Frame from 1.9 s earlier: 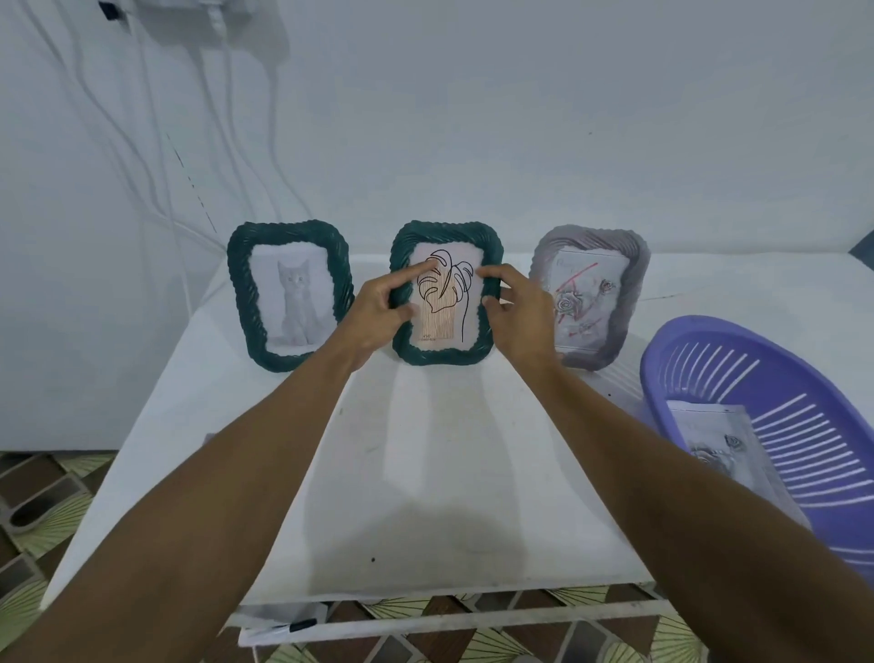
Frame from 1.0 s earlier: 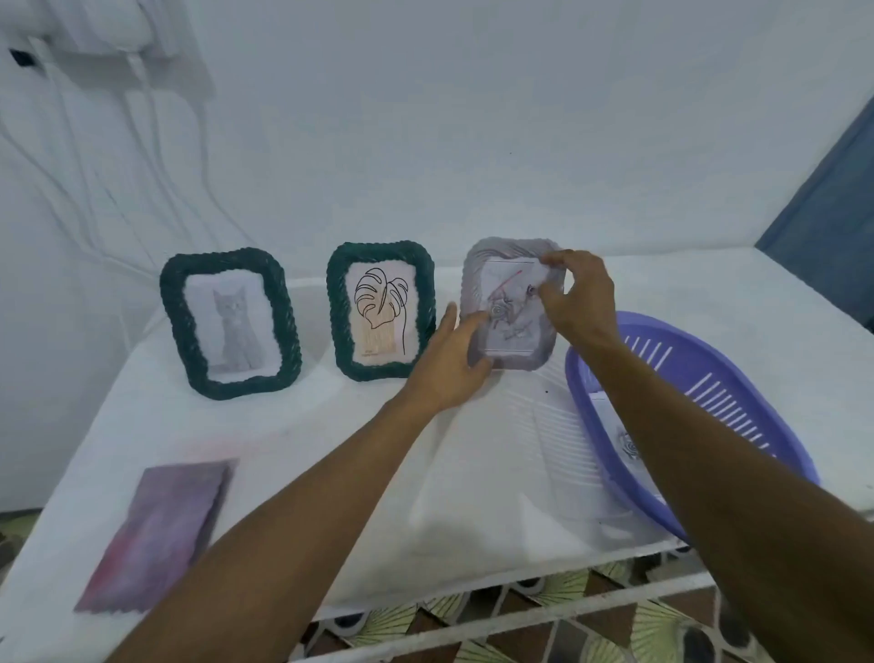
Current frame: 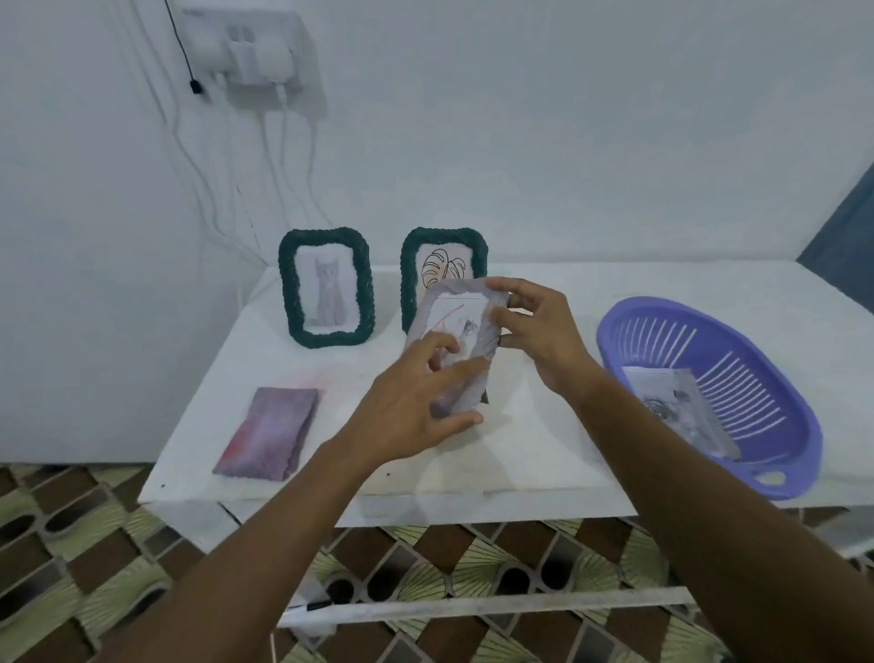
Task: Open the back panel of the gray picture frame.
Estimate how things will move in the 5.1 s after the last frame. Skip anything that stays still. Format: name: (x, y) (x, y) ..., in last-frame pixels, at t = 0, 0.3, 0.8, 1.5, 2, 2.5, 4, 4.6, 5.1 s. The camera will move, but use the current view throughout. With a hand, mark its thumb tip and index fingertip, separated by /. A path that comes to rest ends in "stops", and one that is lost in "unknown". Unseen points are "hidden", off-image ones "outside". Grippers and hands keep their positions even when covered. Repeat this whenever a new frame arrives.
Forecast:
gray picture frame: (455, 342) (436, 348) (463, 380) (458, 418) (461, 423) (461, 426) (457, 418) stops
brown cardboard back panel: hidden (474, 392) (461, 384) (457, 421) (459, 421) (459, 421) (459, 421) (463, 417) (463, 406)
white paper with sketch (original): (457, 332) (435, 338) hidden hidden hidden hidden hidden hidden hidden
left hand: (480, 411)/(484, 358) (462, 420)/(474, 365) (437, 429)/(427, 365) (425, 413)/(415, 369) (423, 367)/(416, 340) (429, 363)/(419, 335) (429, 483)/(431, 464) (489, 427)/(459, 395) (481, 432)/(462, 389)
right hand: (489, 313)/(485, 286) (468, 313)/(458, 288) (478, 398)/(474, 367) (493, 395)/(490, 372) (483, 370)/(483, 351) (483, 365)/(487, 346) (496, 479)/(494, 460) (512, 414)/(498, 407) (510, 409)/(499, 395)

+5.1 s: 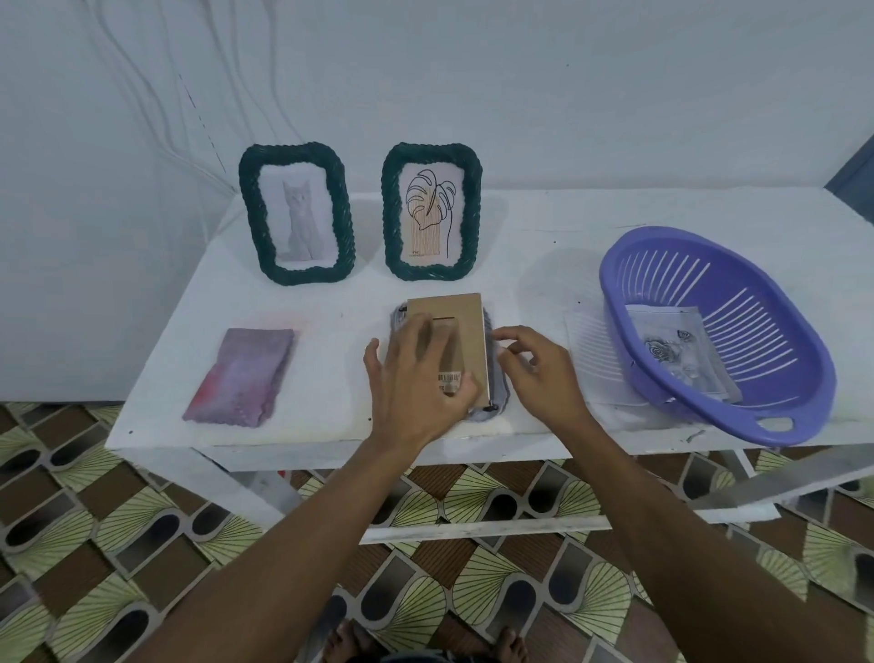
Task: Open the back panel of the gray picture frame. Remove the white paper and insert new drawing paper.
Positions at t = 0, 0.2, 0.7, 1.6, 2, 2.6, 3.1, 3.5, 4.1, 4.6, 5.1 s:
gray picture frame: (451, 358) (450, 358) (439, 355) (439, 364) (442, 366) (441, 367) (447, 376) (451, 369) (450, 360) stops
brown cardboard back panel: (449, 349) (447, 345) (389, 315) (340, 362) (328, 364) stops
white paper with sketch (original): hidden hidden (444, 358) (444, 358) (444, 365) (425, 362) (408, 373) (427, 363) (441, 342) (562, 343) (610, 363)
purple plastic basket: (717, 334) (717, 334) (717, 334) (717, 334) (717, 334) (717, 334) (717, 334) (717, 334) (717, 334) (715, 331) (747, 325)
left hand: (469, 376)/(449, 330) (466, 370)/(444, 324) (400, 330)/(369, 286) (352, 379)/(333, 352) (427, 364)/(405, 332) (413, 367)/(395, 324) (390, 379)/(391, 342) (416, 373)/(414, 323) (430, 339)/(433, 300) (546, 339)/(546, 303) (588, 346)/(591, 319)
right hand: (501, 351)/(489, 336) (493, 355)/(487, 336) (486, 368)/(481, 347) (492, 370)/(483, 356) (485, 367)/(484, 357) (487, 367)/(487, 357) (489, 366)/(486, 357) (492, 362)/(489, 352) (513, 348)/(512, 336) (621, 334)/(613, 311) (675, 313)/(662, 288)

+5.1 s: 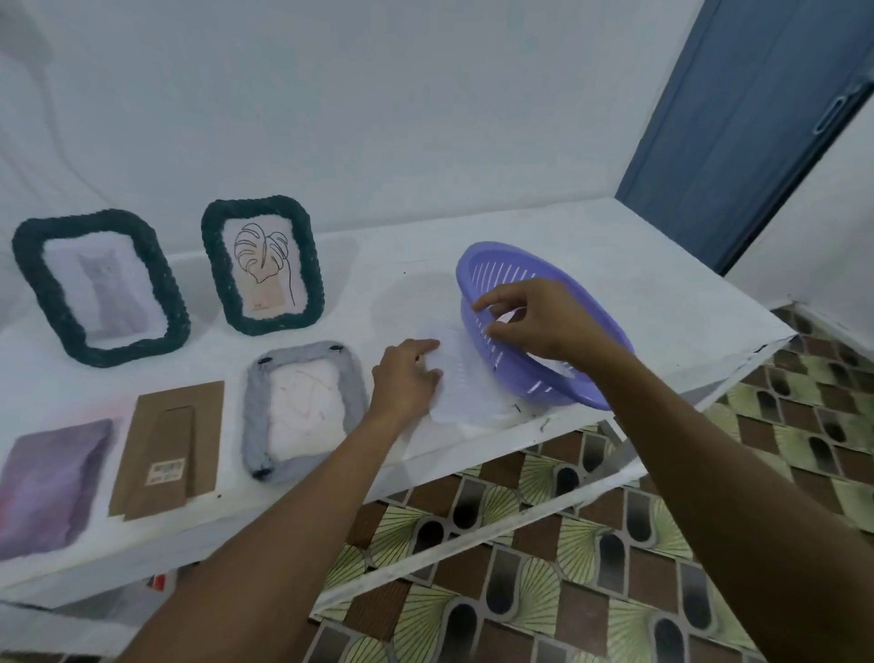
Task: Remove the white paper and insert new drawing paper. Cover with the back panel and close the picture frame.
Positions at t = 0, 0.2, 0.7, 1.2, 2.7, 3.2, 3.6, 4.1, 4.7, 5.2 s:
rose drawing paper (replacement): (549, 364) (549, 364) (508, 361) (495, 354) (387, 319) (299, 412) stops
left hand: (438, 366)/(437, 340) (443, 377)/(436, 347) (434, 346)/(426, 324) (464, 326)/(450, 300) (355, 303)/(348, 276) (273, 396)/(273, 368) (273, 409)/(266, 379) stops
right hand: (487, 325)/(475, 305) (473, 338)/(461, 319) (477, 327)/(474, 315) (483, 359)/(485, 336) (411, 289)/(400, 270) (328, 386)/(324, 376) (333, 395)/(333, 378) (338, 394)/(334, 377) (332, 396)/(332, 375) (330, 395)/(329, 372)

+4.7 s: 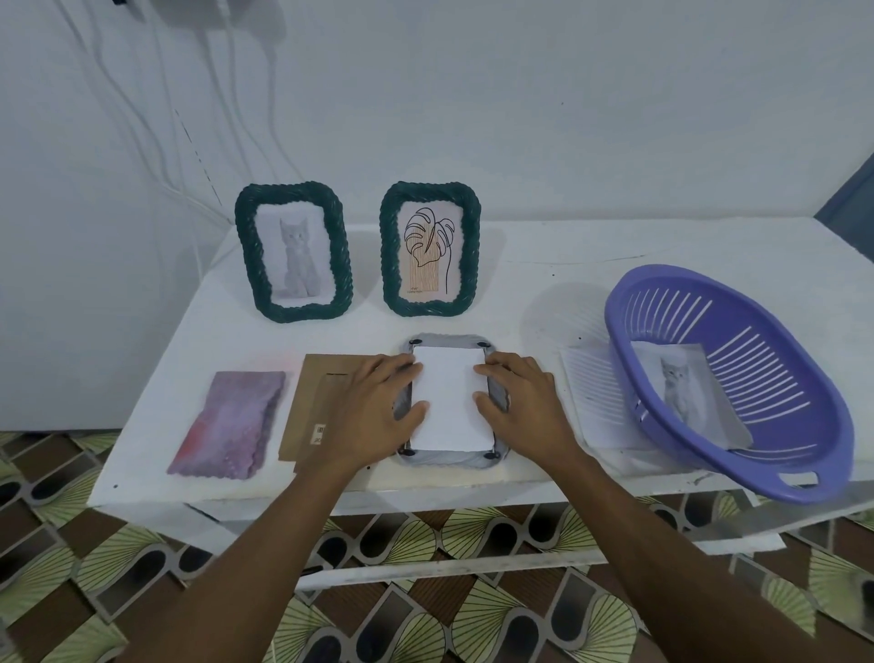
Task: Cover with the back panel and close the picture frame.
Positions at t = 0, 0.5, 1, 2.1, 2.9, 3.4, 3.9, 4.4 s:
brown cardboard back panel: (320, 406) (320, 406) (327, 401) (387, 376) (450, 393) (451, 400) stops
left hand: (423, 400)/(416, 363) (424, 397)/(417, 361) (357, 417)/(323, 400) (396, 373)/(367, 341) (420, 384)/(420, 355) (421, 395)/(421, 376) (423, 402)/(416, 377) (416, 357)/(415, 339)
right hand: (478, 394)/(478, 371) (478, 393)/(476, 368) (485, 385)/(484, 365) (480, 368)/(477, 344) (481, 364)/(477, 352) (480, 379)/(473, 365) (475, 384)/(468, 372) (478, 352)/(474, 340)

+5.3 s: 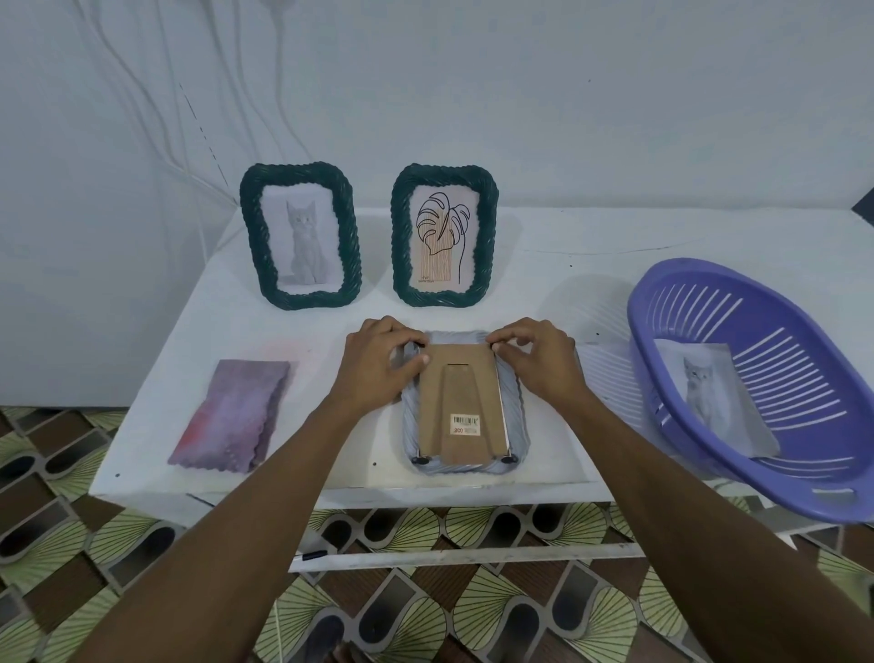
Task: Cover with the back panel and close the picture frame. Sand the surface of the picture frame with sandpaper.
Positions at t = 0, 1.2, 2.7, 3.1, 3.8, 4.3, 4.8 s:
gray picture frame: (463, 402) (460, 408) (413, 393) (380, 344) (426, 381) (432, 397) (433, 395)
brown cardboard back panel: (462, 403) (460, 408) (411, 389) (374, 356) hidden hidden hidden
left hand: (427, 352)/(427, 337) (434, 467)/(429, 425) (487, 427)/(478, 390) (416, 374)/(405, 333) (382, 393)/(384, 347) (390, 417)/(388, 380) (271, 402)/(276, 375)
right hand: (494, 342)/(487, 340) (501, 463)/(499, 428) (517, 401)/(514, 376) (464, 395)/(455, 370) (474, 385)/(469, 358) (477, 396)/(473, 375) (478, 396)/(474, 376)

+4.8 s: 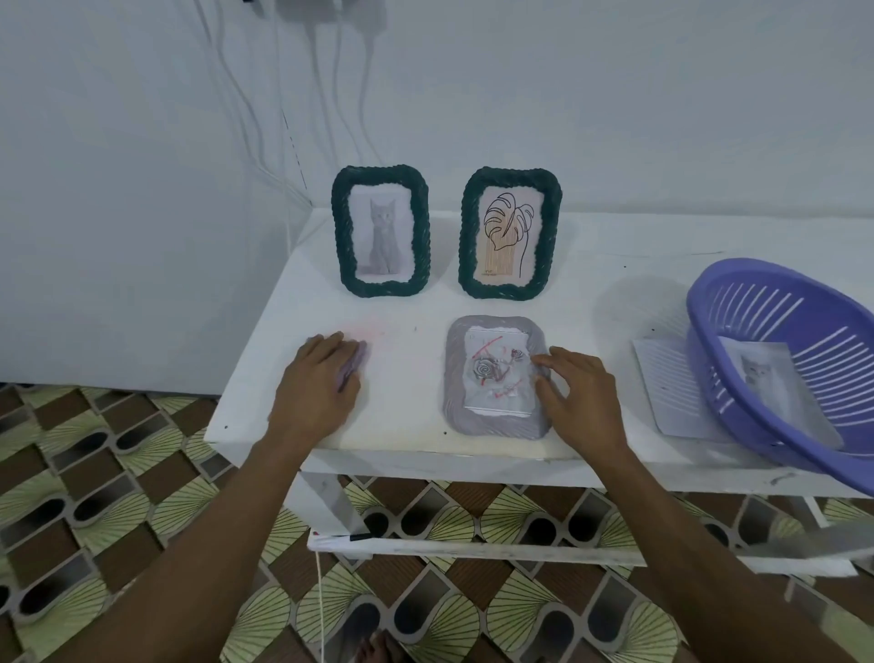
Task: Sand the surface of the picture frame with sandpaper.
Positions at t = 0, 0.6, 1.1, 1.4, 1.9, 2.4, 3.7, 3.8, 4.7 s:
purple-pink sandpaper pad: (332, 376) (469, 355) (466, 374) (484, 348) (489, 360) (499, 397) (446, 381) (422, 369) (316, 379)
left hand: (354, 373)/(354, 352) (482, 349)/(483, 322) (474, 393)/(484, 369) (495, 357)/(503, 334) (496, 376)/(506, 358) (502, 414)/(526, 404) (457, 392)/(474, 380) (427, 377)/(443, 355) (414, 381)/(398, 337)

